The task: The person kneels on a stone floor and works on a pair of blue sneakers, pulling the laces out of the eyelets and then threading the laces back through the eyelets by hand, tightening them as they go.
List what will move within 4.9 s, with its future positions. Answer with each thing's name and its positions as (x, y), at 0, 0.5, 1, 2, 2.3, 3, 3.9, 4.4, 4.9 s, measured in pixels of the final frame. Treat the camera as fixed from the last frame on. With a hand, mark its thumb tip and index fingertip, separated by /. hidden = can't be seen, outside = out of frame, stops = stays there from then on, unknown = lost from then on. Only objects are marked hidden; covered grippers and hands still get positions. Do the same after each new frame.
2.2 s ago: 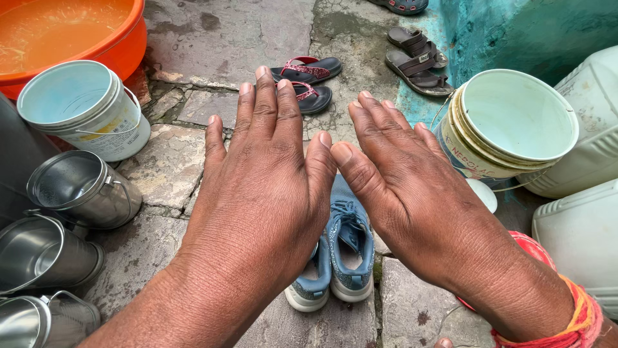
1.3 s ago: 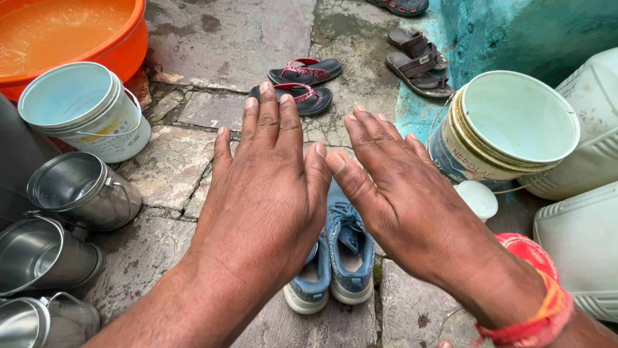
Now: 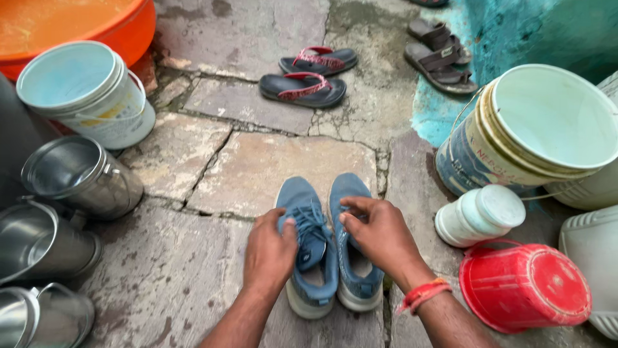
blue sneaker: (306, 246) (298, 244) (298, 250) (309, 248) (314, 249) (314, 248) (315, 248) (314, 249) (320, 250)
blue shoelace: (309, 224) (303, 222) (304, 228) (311, 230) (315, 227) (314, 223) (300, 205) (304, 178) (323, 221)
left hand: (290, 219)/(279, 209) (299, 250)/(295, 231) (297, 259)/(293, 218) (305, 229)/(304, 229) (311, 231)/(305, 228) (314, 214)/(315, 217) (282, 182)/(292, 186) (258, 146)/(273, 147) (319, 245)/(314, 226)
right hand: (343, 217)/(344, 203) (312, 268)/(311, 217) (313, 264)/(313, 218) (319, 243)/(319, 223) (326, 239)/(319, 220) (315, 245)/(319, 210) (309, 244)/(317, 223) (313, 248)/(317, 238) (322, 228)/(323, 228)

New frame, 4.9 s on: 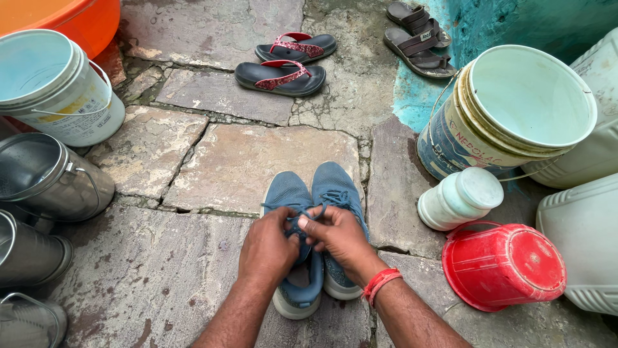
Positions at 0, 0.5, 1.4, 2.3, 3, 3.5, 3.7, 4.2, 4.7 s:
blue sneaker: (293, 245) (293, 245) (305, 233) stops
blue shoelace: (298, 214) (302, 215) (297, 160) (315, 217) stops
blue shoelace: (337, 200) (337, 200) hidden (339, 197) (338, 203) (324, 215) stops
left hand: (298, 239)/(292, 219) (289, 219)/(286, 219) (254, 141)/(255, 133) (332, 249)/(334, 235) (320, 253)/(320, 248) (325, 246)/(314, 238) (326, 229)/(312, 210) (320, 229)/(317, 224) (320, 209)/(314, 197)
right hand: (300, 221)/(302, 220) (305, 220)/(308, 197) (311, 164)/(307, 177) (343, 233)/(332, 206) (343, 239)/(325, 213) (333, 235)/(331, 197) (331, 226)/(337, 199) (328, 229)/(329, 221) (319, 223)/(319, 217)

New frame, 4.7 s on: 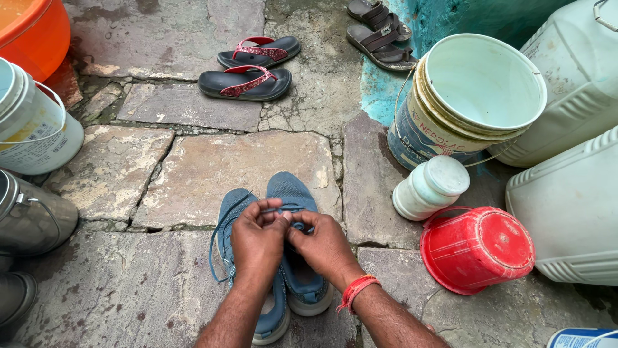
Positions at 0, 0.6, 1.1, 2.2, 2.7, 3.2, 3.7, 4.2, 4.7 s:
blue shoelace: (292, 218) (285, 206) (251, 177) (298, 196) (299, 181) (277, 175) (292, 205) (298, 187) (291, 216)
left hand: (285, 215)/(279, 204) (267, 175)/(268, 170) (210, 120)/(212, 113) (302, 215)/(303, 228) (299, 191)/(305, 196) (275, 129)/(285, 127) (275, 167)/(265, 143) (292, 261)/(279, 225) (288, 251)/(283, 222)
right hand: (285, 229)/(287, 223) (292, 231)/(289, 236) (301, 232)/(295, 231) (297, 131)/(287, 150) (305, 137)/(304, 142) (288, 210)/(288, 186) (301, 171)/(294, 183) (287, 178)/(297, 135) (297, 258)/(296, 233)

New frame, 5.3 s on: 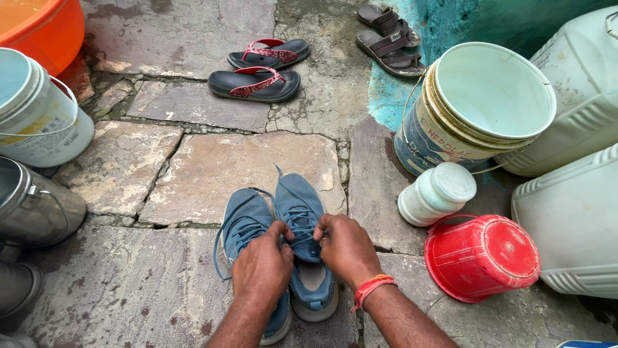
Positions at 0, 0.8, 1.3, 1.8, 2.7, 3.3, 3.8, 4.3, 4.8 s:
blue shoelace: (301, 224) (304, 226) (299, 224) (294, 214) (306, 211) (304, 208) (287, 204) (298, 217) (297, 212)
left hand: (287, 251)/(287, 240) (295, 261)/(291, 234) (285, 249)/(287, 240) (283, 200)/(287, 194) (297, 260)/(299, 224) (304, 250)/(300, 235) (302, 242)/(301, 228) (298, 232)/(295, 219) (301, 254)/(289, 230)
right hand: (326, 241)/(320, 241) (317, 233)/(323, 232) (308, 235)/(302, 206) (299, 214)/(295, 191) (302, 189)/(293, 166) (300, 193)/(294, 161) (293, 188)/(278, 166) (291, 193)/(284, 172) (292, 193)/(284, 172)

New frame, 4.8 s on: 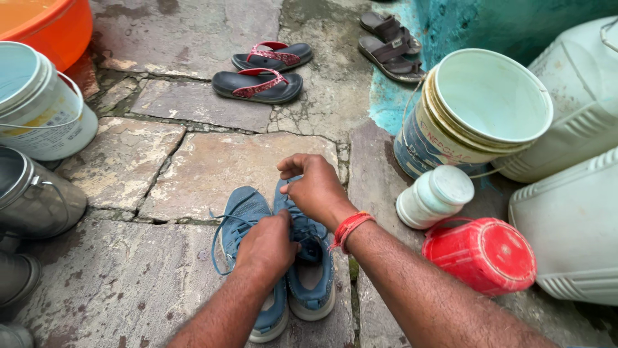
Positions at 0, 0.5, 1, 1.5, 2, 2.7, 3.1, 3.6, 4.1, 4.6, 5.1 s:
blue sneaker: (307, 247) (309, 249) (304, 239) (304, 237) (301, 237) stops
blue shoelace: (294, 209) (297, 209) (293, 200) (300, 208) (296, 206) (282, 191) (284, 167) (299, 184) (300, 192) (264, 187) (295, 204)
left hand: (295, 250)/(285, 226) (291, 265)/(289, 229) (284, 232)/(283, 222) (289, 232)/(292, 210) (299, 241)/(277, 215) (275, 166)/(278, 168) (264, 110)/(271, 105) (295, 215)/(301, 215) (298, 206)/(298, 208) (306, 217)/(306, 222) (296, 208)/(295, 209)
right hand: (288, 189)/(282, 169) (292, 181)/(284, 163) (292, 175)/(281, 154) (292, 176)/(281, 159) (296, 172)/(285, 154) (288, 176)/(277, 147) (272, 156)/(270, 168) (296, 136)/(286, 140) (304, 158)/(300, 142) (265, 185)/(237, 151) (299, 226)/(290, 193)

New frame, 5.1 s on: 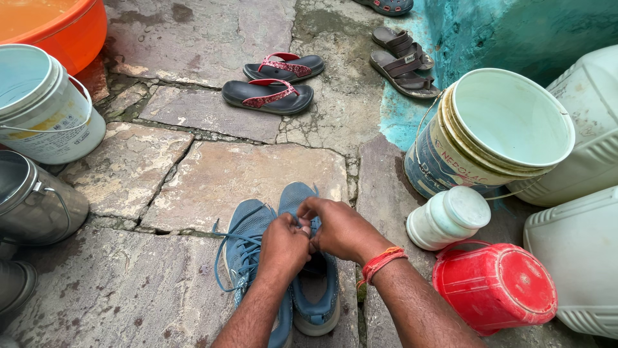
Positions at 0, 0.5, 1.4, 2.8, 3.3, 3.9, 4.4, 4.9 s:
blue shoelace: (305, 224) (307, 226) (307, 234) (305, 235) (314, 239) (300, 231) (305, 230) (308, 229)
left hand: (306, 229)/(305, 230) (306, 227)/(306, 228) (304, 241)/(298, 238) (290, 220)/(287, 232) (307, 240)/(310, 227) (321, 242)/(314, 248) (311, 236)/(312, 244) (307, 236)/(306, 230)
right hand: (309, 249)/(300, 213) (311, 239)/(317, 224) (309, 233)/(314, 244) (322, 252)/(330, 254) (327, 252)/(334, 249) (309, 233)/(304, 229) (308, 243)/(313, 239) (313, 240)/(309, 232)

